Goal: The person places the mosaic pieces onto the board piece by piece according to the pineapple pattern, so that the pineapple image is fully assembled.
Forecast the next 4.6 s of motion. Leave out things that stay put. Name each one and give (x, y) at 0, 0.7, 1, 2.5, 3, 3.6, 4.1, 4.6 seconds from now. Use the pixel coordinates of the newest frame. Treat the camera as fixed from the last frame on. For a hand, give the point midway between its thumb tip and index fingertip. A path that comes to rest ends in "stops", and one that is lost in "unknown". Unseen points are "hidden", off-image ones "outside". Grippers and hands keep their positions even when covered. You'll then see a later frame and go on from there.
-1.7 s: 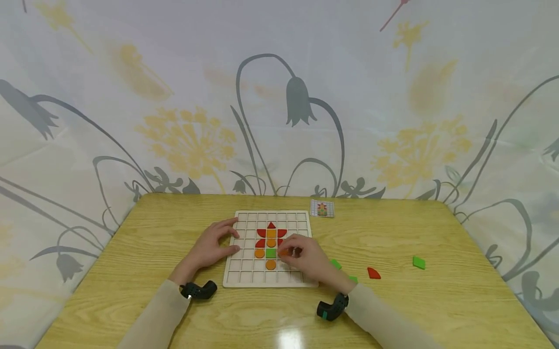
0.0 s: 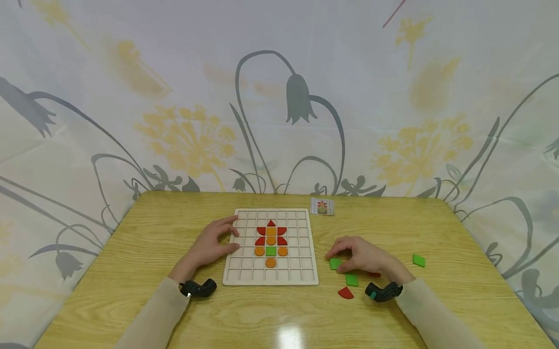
green square tile: (335, 263) (335, 260) (332, 259) (286, 263) stops
right hand: (333, 264) (331, 261) (328, 260) (287, 266) (287, 264) (286, 264) (301, 251) (369, 244)

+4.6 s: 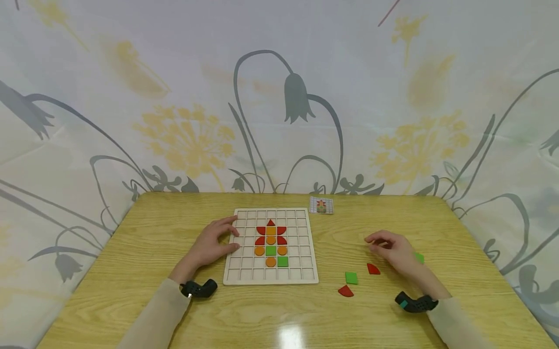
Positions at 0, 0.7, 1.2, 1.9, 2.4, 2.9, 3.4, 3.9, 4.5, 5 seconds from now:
green square tile: (419, 257) (419, 257) (418, 258) (419, 256) (385, 249) (339, 247) (283, 256) (263, 260) stops
right hand: (368, 242) (419, 253) (416, 255) (419, 254) (386, 245) (340, 247) (286, 256) (266, 261) stops

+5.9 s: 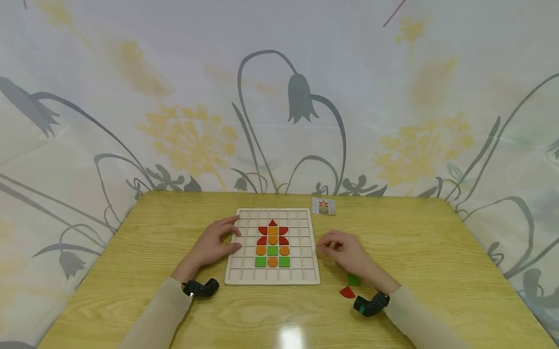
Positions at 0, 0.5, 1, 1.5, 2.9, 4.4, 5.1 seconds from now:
green square tile: (354, 279) (354, 279) (354, 279) (356, 274) (330, 250) (273, 274) (272, 273)
right hand: (321, 248) (355, 261) (353, 277) (356, 274) (332, 251) (277, 278) (277, 277)

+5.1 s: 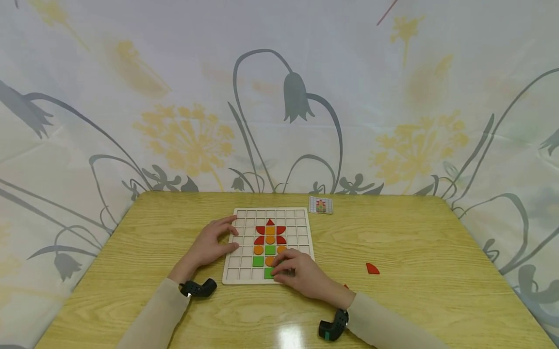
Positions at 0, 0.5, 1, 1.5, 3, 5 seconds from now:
red quarter-circle tile: (346, 287) (346, 287) (346, 287) (344, 290) (320, 263) (282, 272)
right hand: (275, 276) (284, 264) (324, 263) (341, 288) (319, 263) (282, 274)

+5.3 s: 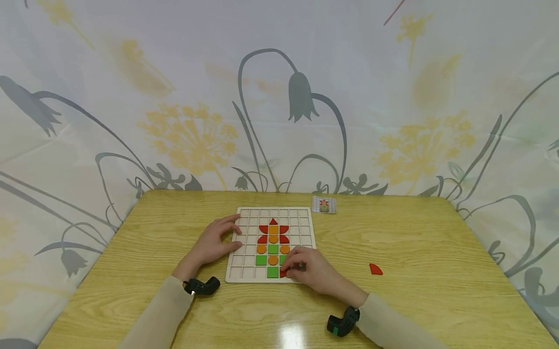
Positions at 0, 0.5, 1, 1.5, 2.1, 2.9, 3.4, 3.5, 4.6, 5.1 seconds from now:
red quarter-circle tile: (376, 269) (376, 269) (376, 269) (375, 269) (380, 258) (317, 262) (294, 249) (286, 249) (262, 270) (262, 270)
right hand: (286, 271) (318, 257) (374, 253) (373, 265) (375, 258) (318, 258) (293, 249) (288, 248) (258, 265) (258, 273)

